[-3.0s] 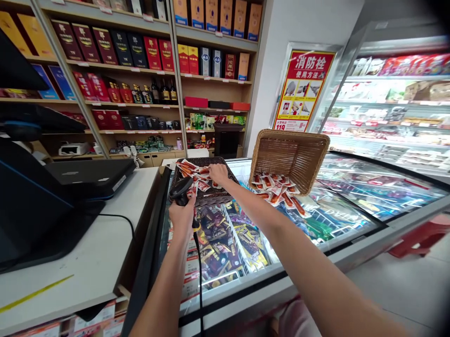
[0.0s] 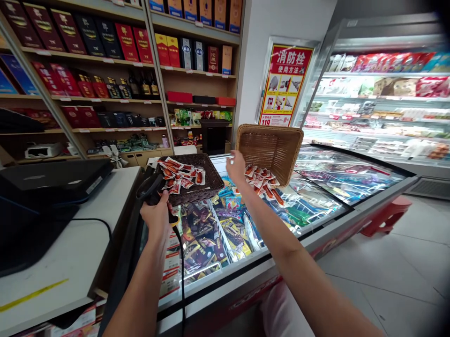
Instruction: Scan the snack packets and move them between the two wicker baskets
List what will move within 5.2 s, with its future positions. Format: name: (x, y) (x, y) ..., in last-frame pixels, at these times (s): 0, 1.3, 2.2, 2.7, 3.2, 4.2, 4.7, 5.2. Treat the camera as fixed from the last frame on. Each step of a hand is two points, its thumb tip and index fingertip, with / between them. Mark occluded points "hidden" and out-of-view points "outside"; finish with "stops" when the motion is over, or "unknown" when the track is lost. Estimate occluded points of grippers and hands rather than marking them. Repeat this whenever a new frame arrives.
black handheld barcode scanner: (151, 188) (180, 190) (185, 187) (191, 189) (195, 191) (199, 194) (201, 193) (151, 187)
red and white snack packet: hidden (223, 178) (240, 174) (239, 177) (232, 185) (230, 190) (231, 190) hidden
left hand: (171, 189)/(162, 196) (197, 194)/(185, 199) (204, 197)/(191, 198) unknown

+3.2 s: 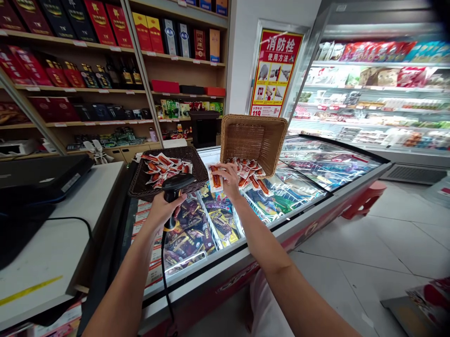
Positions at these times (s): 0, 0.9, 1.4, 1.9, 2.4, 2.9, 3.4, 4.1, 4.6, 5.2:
black handheld barcode scanner: (176, 185) (180, 189) (182, 188) (127, 183) (126, 187) (138, 186) (175, 186) (180, 186) stops
red and white snack packet: hidden hidden hidden hidden hidden (170, 155) (213, 170) stops
left hand: (190, 199)/(179, 200) (192, 206)/(181, 204) (193, 205)/(179, 204) (151, 183)/(139, 191) (146, 187)/(139, 195) (157, 187)/(149, 193) (187, 197)/(177, 199) (190, 200)/(179, 203) stops
right hand: (218, 172)/(211, 174) (210, 178)/(208, 181) (209, 179)/(209, 181) (235, 155)/(231, 149) (164, 165)/(167, 160) (171, 157)/(175, 156) (210, 167)/(211, 165) (211, 169)/(211, 169) (210, 170)/(211, 168) (212, 169)/(213, 167)

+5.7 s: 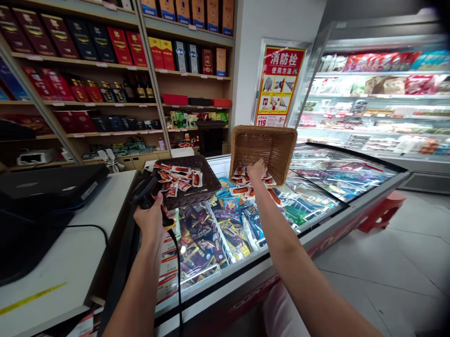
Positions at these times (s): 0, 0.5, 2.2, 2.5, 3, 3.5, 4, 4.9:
black handheld barcode scanner: (146, 192) hidden (190, 195) (190, 194) (190, 193) (190, 195) (190, 196) (194, 198)
right hand: (251, 164)/(257, 158) (162, 174)/(161, 168) (227, 190)/(222, 190) (226, 191)/(221, 191) (224, 191)/(220, 190) (222, 191)/(219, 189) (225, 192)/(221, 194) (227, 188)/(224, 188)

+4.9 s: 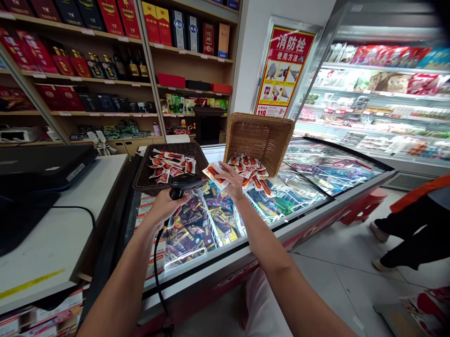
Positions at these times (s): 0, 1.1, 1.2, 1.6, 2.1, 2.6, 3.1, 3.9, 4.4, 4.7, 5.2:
black handheld barcode scanner: (183, 184) (187, 185) (185, 190) (186, 239) (191, 243) (192, 230) (202, 232) (162, 217) (159, 233) (167, 243) (206, 275)
red and white snack packet: (216, 175) (219, 180) (224, 186) (225, 219) (228, 219) (232, 207) (263, 165) hidden hidden hidden hidden
red and white snack packet: hidden hidden hidden hidden hidden hidden (189, 177) (193, 180) (188, 176) (209, 218) (261, 293)
left hand: (195, 199)/(181, 201) (198, 200)/(185, 200) (196, 209)/(184, 209) (198, 258)/(183, 262) (206, 268)/(190, 267) (204, 252)/(187, 256) (217, 251)/(201, 251) (179, 233)/(167, 237) (177, 250)/(164, 255) (186, 258)/(173, 263) (223, 302)/(209, 301)
right hand: (218, 177)/(215, 177) (215, 185)/(219, 177) (219, 194)/(222, 185) (221, 228)/(222, 218) (223, 232)/(226, 221) (227, 217)/(231, 205) (244, 161)/(250, 159) (191, 180)/(202, 185) (195, 179)/(196, 166) (213, 202)/(207, 187) (240, 239)/(234, 221)

